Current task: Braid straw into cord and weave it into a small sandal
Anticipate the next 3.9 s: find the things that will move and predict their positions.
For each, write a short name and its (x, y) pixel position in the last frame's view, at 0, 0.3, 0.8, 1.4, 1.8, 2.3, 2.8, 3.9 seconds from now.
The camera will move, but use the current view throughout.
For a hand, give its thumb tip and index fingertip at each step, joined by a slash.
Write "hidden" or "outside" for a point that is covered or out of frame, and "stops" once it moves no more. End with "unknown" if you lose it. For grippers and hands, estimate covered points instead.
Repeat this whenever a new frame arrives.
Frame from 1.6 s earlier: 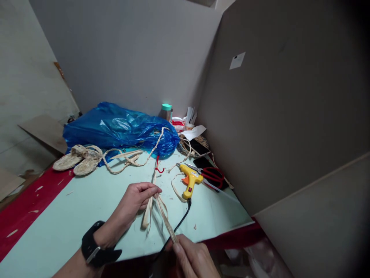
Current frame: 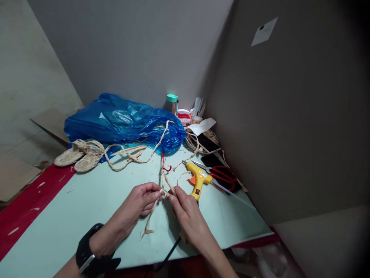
partly braided straw cord: (162, 191) (162, 190) (162, 190) (160, 192) (161, 192) (162, 190) (163, 191) (155, 196)
left hand: (166, 191)/(163, 195) (166, 192)/(163, 192) (165, 192)/(164, 191) (166, 190)/(163, 191) (167, 189)/(164, 190) (166, 188)/(166, 194) (165, 187)/(165, 192) (152, 198)/(157, 190)
right hand: (172, 194)/(168, 201) (170, 197)/(167, 205) (184, 218)/(175, 202) (163, 202)/(163, 199) (168, 192)/(167, 199) (171, 195)/(169, 201) (162, 206)/(155, 200) (152, 192)/(158, 203)

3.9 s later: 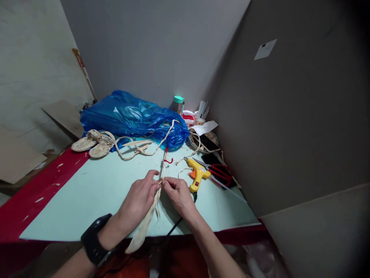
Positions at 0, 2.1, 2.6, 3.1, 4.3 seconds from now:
partly braided straw cord: (161, 182) (164, 182) (165, 182) (168, 182) (168, 185)
left hand: (158, 183)/(162, 178) (169, 183)/(169, 186) (170, 184)/(167, 180) (166, 193)/(165, 199) (172, 186)/(168, 191)
right hand: (158, 179)/(162, 189) (179, 186)/(174, 188) (166, 179)/(163, 191) (169, 180)/(161, 189) (170, 189)/(167, 184)

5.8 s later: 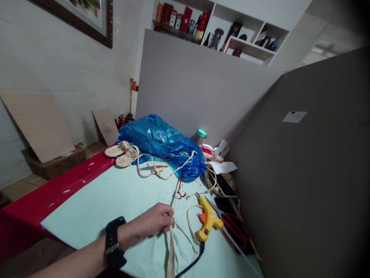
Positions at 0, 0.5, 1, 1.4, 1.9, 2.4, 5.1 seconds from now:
left hand: (178, 223)/(176, 223) (174, 219)/(169, 224) (175, 219)/(168, 222) (176, 220)/(169, 224) (180, 220)/(173, 228) (180, 218)/(170, 223) unknown

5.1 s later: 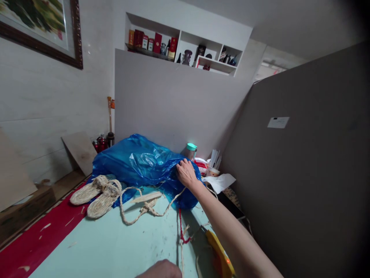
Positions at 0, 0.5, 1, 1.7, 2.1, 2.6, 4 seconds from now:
partly braided straw cord: hidden (182, 270) (182, 270) (182, 274) outside outside (179, 270)
wide dried corn husk: hidden hidden hidden (189, 158) (198, 191) outside (198, 267)
right hand: (176, 172)/(176, 167) (179, 175)/(180, 168) (182, 172)/(184, 166) (193, 153)/(194, 149) (221, 187)/(217, 187) (208, 264)/(209, 269) (204, 267)/(202, 259)

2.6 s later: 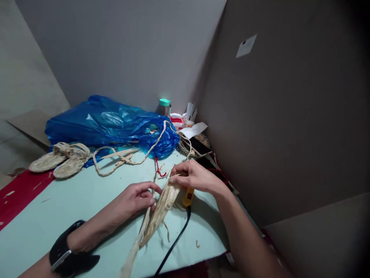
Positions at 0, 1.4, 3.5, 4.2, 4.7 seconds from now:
partly braided straw cord: (152, 199) (146, 191) (148, 197) (148, 199) (148, 200)
wide dried corn husk: (162, 207) (160, 184) (288, 138) hidden hidden
left hand: (160, 198)/(161, 192) (156, 182)/(154, 193) (161, 193)/(157, 200) (157, 200)/(154, 207) (159, 201)/(154, 207)
right hand: (169, 181)/(171, 185) (161, 182)/(166, 180) (272, 167)/(266, 162) (168, 154)/(168, 156) (176, 147)/(175, 151)

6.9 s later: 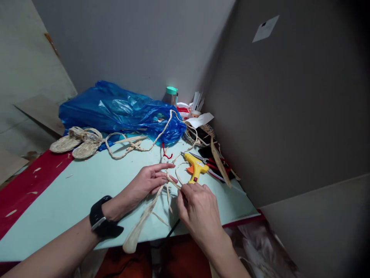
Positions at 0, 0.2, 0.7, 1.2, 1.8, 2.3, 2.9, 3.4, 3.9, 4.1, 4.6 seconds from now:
partly braided straw cord: (165, 178) (166, 181) (165, 179) (163, 187) (164, 188) (158, 179) (154, 182) (153, 181) (153, 186) (156, 186) (161, 184)
thin corn husk strip: (176, 185) (178, 187) (175, 184) (171, 193) (195, 255) (167, 249) (132, 243) (128, 245) (116, 271) (115, 265) (115, 251)
left hand: (172, 179)/(176, 166) (173, 178)/(176, 179) (171, 175)/(170, 164) (168, 183)/(167, 177) (171, 182)/(170, 180) (164, 178)/(164, 181) (159, 184)/(154, 184) (153, 187)/(156, 180) (148, 196)/(152, 203) (155, 218)/(169, 212) (164, 186)/(162, 189)
right hand: (181, 192)/(181, 201) (182, 193)/(183, 202) (176, 186)/(173, 184) (175, 196)/(172, 197) (170, 191)/(169, 197) (158, 206)/(156, 185) (159, 183)/(157, 186) (151, 181)/(154, 194) (149, 182)/(152, 197) (151, 184)/(145, 190) (158, 187)/(159, 198)

